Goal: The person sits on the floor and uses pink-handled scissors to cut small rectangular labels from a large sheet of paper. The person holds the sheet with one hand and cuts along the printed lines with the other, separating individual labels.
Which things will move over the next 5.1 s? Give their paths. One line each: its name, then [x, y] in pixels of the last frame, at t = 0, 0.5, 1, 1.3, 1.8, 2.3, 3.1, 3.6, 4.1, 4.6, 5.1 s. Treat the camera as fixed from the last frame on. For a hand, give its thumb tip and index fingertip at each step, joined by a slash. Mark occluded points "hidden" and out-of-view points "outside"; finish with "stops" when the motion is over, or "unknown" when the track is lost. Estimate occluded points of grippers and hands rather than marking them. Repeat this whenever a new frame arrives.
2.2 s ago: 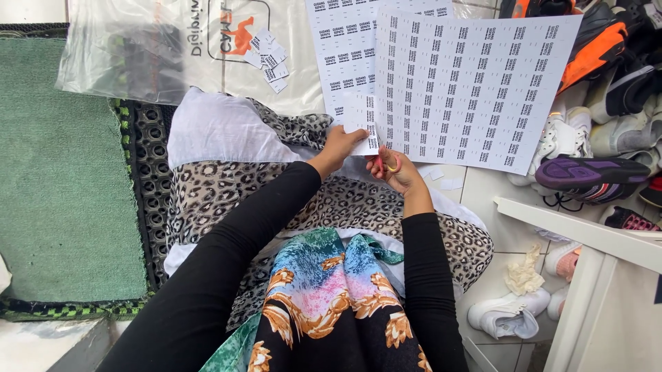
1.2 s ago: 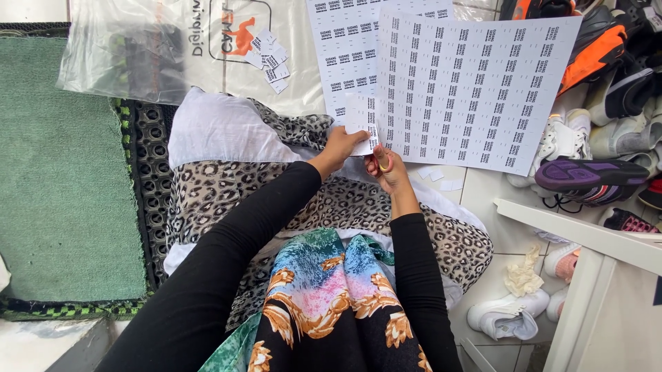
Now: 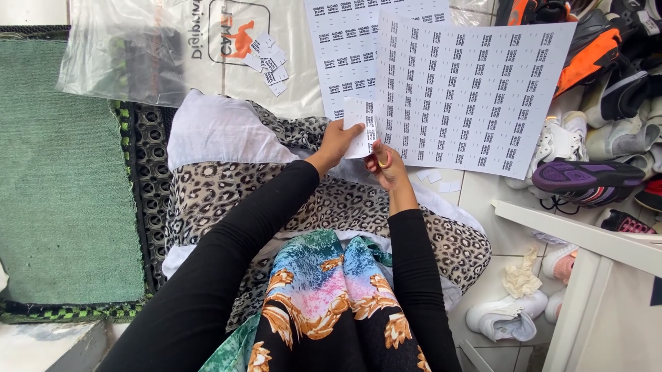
pink-handled scissors: [375, 153] [375, 150] [377, 148] [378, 145] [377, 142] [378, 139] [380, 136] [381, 137] [404, 151] [436, 149] [432, 148]
small strip of printed labels: [359, 127] [359, 130] [361, 131] [361, 132] [361, 132] [360, 134] [360, 133] [359, 133] [367, 137] [382, 135] [388, 132]
left hand: [364, 125]/[360, 127] [366, 127]/[363, 129] [366, 129]/[363, 130] [365, 128]/[362, 130] [366, 129]/[362, 132] [366, 130]/[363, 133] [366, 129]/[363, 132] [365, 130]/[362, 132] [365, 125]/[362, 125] [368, 145]/[363, 132] [369, 149]/[370, 143]
right hand: [374, 136]/[370, 152] [374, 134]/[368, 148] [373, 132]/[366, 140] [372, 129]/[365, 136] [369, 127]/[364, 134] [370, 123]/[364, 131] [366, 123]/[364, 129] [363, 128]/[365, 132] [385, 159]/[393, 147] [413, 145]/[428, 135] [408, 143]/[429, 127]

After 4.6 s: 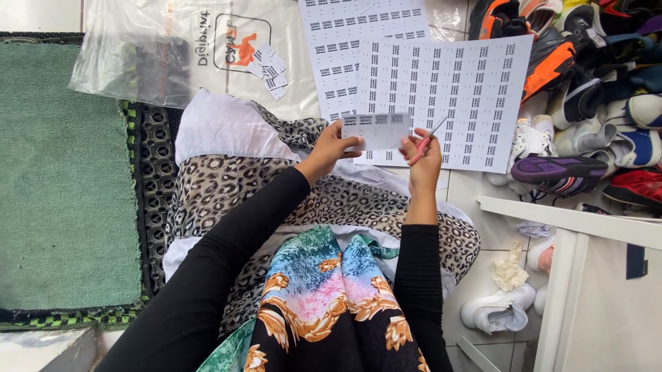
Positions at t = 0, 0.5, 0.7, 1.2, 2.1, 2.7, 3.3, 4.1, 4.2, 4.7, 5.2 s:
pink-handled scissors: [425, 143] [421, 141] [401, 160] [374, 173] [374, 168] [374, 165] [372, 159] stops
small strip of printed labels: [376, 131] [382, 127] [372, 111] stops
right hand: [404, 140]/[417, 131] [400, 137]/[418, 122] [379, 156]/[389, 146] [360, 177]/[359, 167] [360, 172]/[360, 161] [362, 168]/[361, 160] [362, 159]/[361, 156] [359, 161]/[360, 160] stops

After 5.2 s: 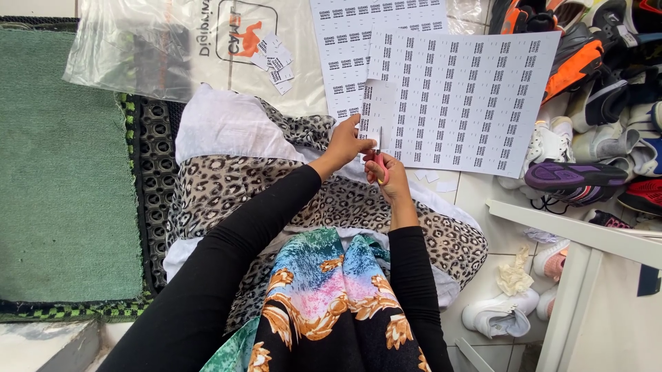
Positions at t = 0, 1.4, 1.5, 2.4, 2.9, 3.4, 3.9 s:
small strip of printed labels: [379, 114] [380, 117] [380, 117] [375, 121] [374, 124] stops
left hand: [374, 144]/[370, 127] [374, 149]/[372, 132] [374, 148]/[371, 133] [369, 130]/[368, 132] [369, 132]/[366, 136] [369, 127]/[367, 131] [372, 127]/[360, 135]

